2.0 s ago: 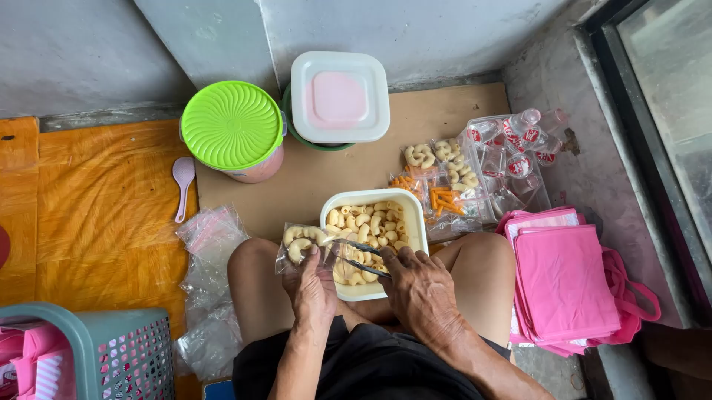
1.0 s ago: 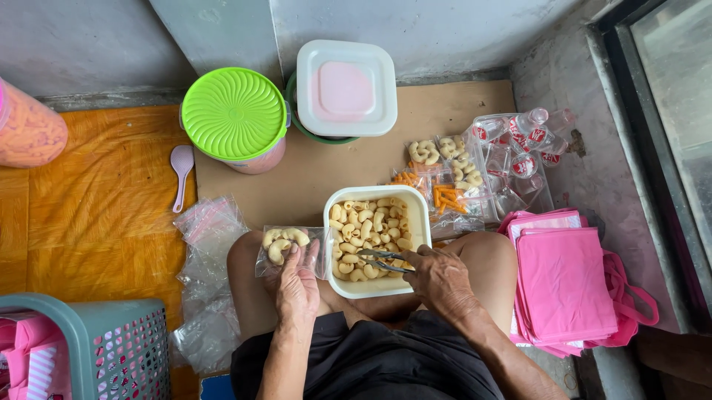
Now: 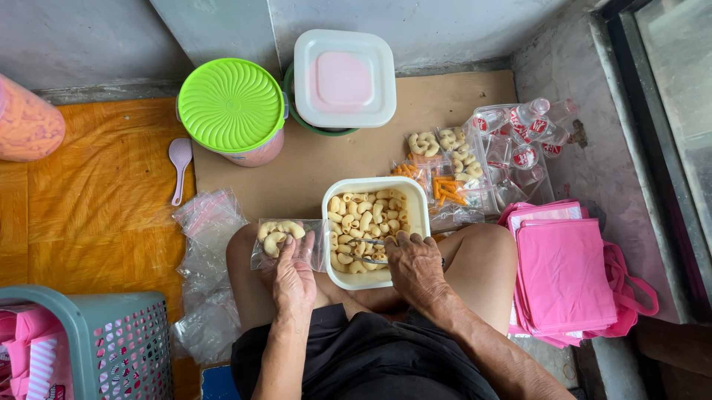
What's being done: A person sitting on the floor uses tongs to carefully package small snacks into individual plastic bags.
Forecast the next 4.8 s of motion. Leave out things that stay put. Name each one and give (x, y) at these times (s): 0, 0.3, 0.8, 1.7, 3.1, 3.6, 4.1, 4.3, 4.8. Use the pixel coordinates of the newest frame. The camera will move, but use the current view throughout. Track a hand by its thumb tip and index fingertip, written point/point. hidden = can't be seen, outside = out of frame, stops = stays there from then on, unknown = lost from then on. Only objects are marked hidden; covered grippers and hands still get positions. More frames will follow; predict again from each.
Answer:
metal tongs: (378, 251) (364, 253) (402, 253) (365, 263) (383, 259) (406, 253) (397, 240) (407, 247) (398, 258)
small clear bag of macaroni snacks: (286, 242) (286, 243) (288, 238) (310, 235) (289, 238) stops
left hand: (293, 236)/(272, 227) (293, 235)/(273, 228) (293, 232)/(277, 225) (304, 237)/(311, 220) (296, 240)/(288, 225) stops
right hand: (398, 257)/(392, 250) (387, 260)/(385, 255) (412, 277)/(420, 255) (380, 283)/(374, 256) (397, 273)/(407, 269) (420, 277)/(423, 256) (410, 257)/(415, 246) (417, 264)/(420, 252) (419, 275)/(425, 268)

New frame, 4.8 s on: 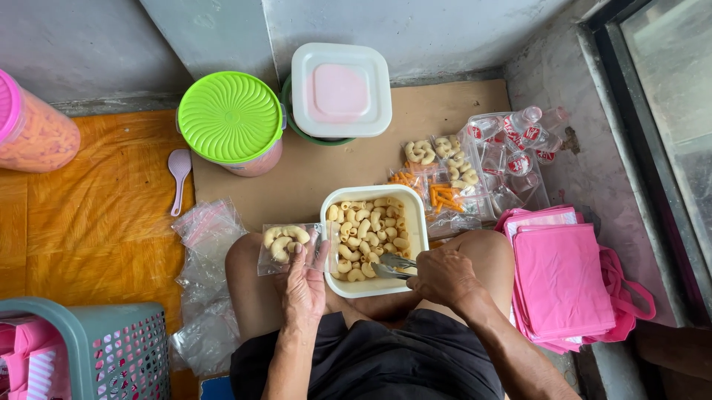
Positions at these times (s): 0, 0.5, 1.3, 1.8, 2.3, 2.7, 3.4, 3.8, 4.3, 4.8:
metal tongs: (396, 266) (383, 266) (387, 261) (390, 264) (407, 264) (400, 277) (401, 279) (388, 281) (385, 279) (404, 256)
small clear bag of macaroni snacks: (291, 247) (292, 247) (292, 248) (290, 248) (294, 246) (312, 244) (308, 246) (323, 249) (326, 250) (293, 251)
left hand: (300, 245)/(292, 233) (301, 242)/(291, 233) (299, 242)/(289, 233) (298, 242)/(288, 233) (303, 247)/(294, 232) (322, 251)/(311, 230) (329, 250)/(315, 233) (345, 266)/(335, 235) (348, 267)/(337, 238) (308, 254)/(300, 234)
right hand: (417, 282)/(423, 275) (398, 283)/(407, 267) (405, 280)/(406, 261) (407, 280)/(408, 266) (426, 288)/(419, 259) (413, 298)/(414, 273) (418, 301)/(411, 276) (407, 301)/(400, 273) (398, 298)/(397, 271) (421, 276)/(416, 251)

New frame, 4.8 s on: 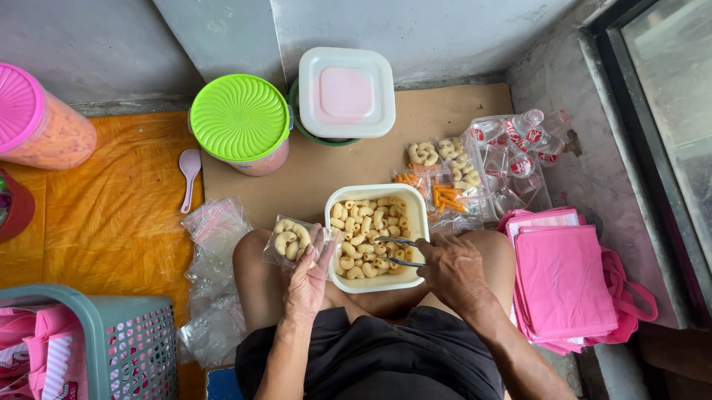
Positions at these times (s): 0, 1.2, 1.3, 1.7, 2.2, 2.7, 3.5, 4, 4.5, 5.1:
metal tongs: (405, 251) (391, 266) (387, 273) (380, 268) (402, 249) (408, 252) (396, 237) (397, 233) (410, 240) (420, 257)
right hand: (421, 271)/(417, 246) (407, 290)/(405, 281) (402, 298)/(396, 292) (393, 294)/(396, 269) (416, 272)/(418, 245) (420, 275)/(421, 251) (423, 236)/(415, 226) (424, 234)/(421, 231) (433, 252)/(437, 244) (425, 280)/(429, 258)

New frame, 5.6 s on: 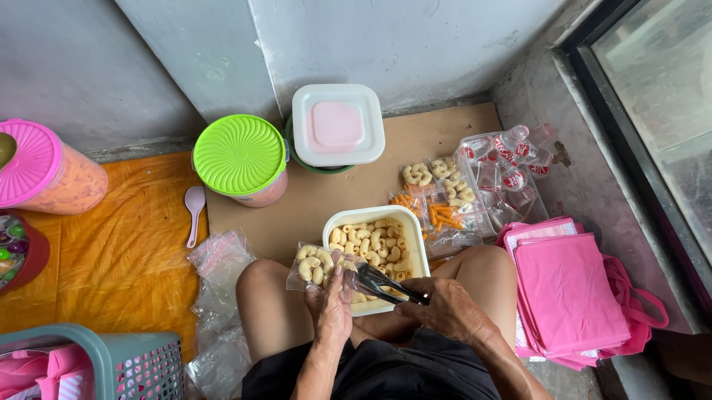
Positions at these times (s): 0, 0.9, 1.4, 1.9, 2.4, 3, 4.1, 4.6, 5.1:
metal tongs: (387, 284) (400, 264) (406, 255) stops
small clear bag of macaroni snacks: (318, 268) (303, 268) (331, 270) (373, 272) (408, 309) stops
left hand: (341, 268)/(324, 250) (326, 266)/(316, 252) (360, 271)/(350, 253) (315, 290)/(341, 253) (400, 290)/(399, 283) (403, 292)/(385, 264) (400, 291)/(385, 268) (402, 294)/(385, 265) (401, 298)/(387, 271)
right hand: (400, 310)/(401, 284) (406, 293)/(421, 254) (382, 274)/(387, 264) (410, 272)/(405, 275) (419, 287)/(420, 267) (418, 282)/(423, 276) (415, 289)/(420, 277) (416, 284)/(423, 285) (413, 287)/(417, 283)

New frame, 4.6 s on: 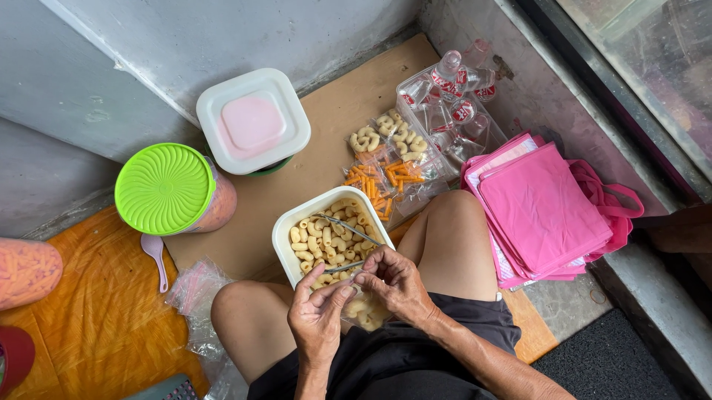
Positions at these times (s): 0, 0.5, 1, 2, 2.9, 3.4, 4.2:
small clear bag of macaroni snacks: (364, 306) (361, 305) (360, 304) (347, 313) (343, 312) (346, 311) (353, 314)
left hand: (348, 290)/(326, 264) (348, 293)/(330, 269) (332, 294)/(314, 275) (337, 299)/(329, 288) (331, 303)/(319, 299) (326, 303)/(315, 301) (351, 309)/(336, 291)
right hand: (357, 276)/(365, 275) (355, 280)/(359, 274) (360, 275)/(364, 269) (342, 301)/(344, 291) (343, 301)/(348, 301) (359, 301)/(366, 301) (364, 299)/(371, 300)

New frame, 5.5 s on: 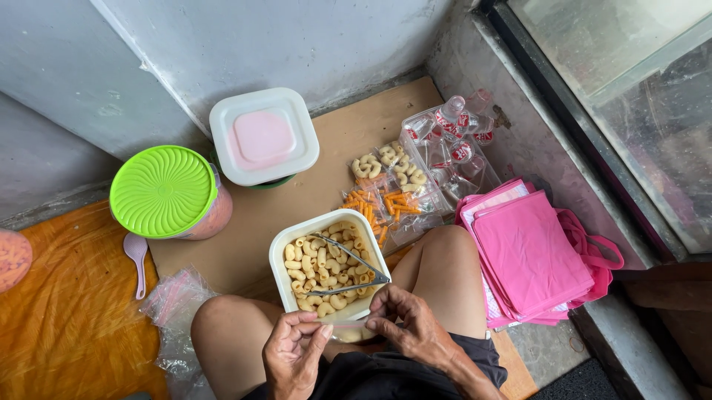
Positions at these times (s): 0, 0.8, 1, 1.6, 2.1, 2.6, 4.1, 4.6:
small clear bag of macaroni snacks: (350, 330) (414, 185) (396, 185) (388, 188) stops
empty clear plastic bag: hidden hidden hidden hidden hidden hidden (140, 314) (322, 359)
left hand: (329, 330)/(317, 319) (272, 312)/(231, 294) (271, 302)/(228, 288) (271, 299)/(231, 287) (268, 300)/(233, 289) (174, 336)/(174, 336) (136, 335)/(113, 335) (317, 352)/(317, 327)
right hand: (366, 322)/(372, 315) (428, 194)/(431, 203) (408, 191)/(411, 193) (397, 201)/(399, 202) (404, 205)/(411, 215) (390, 294)/(394, 270) (390, 283)/(394, 264) (332, 341)/(326, 326)

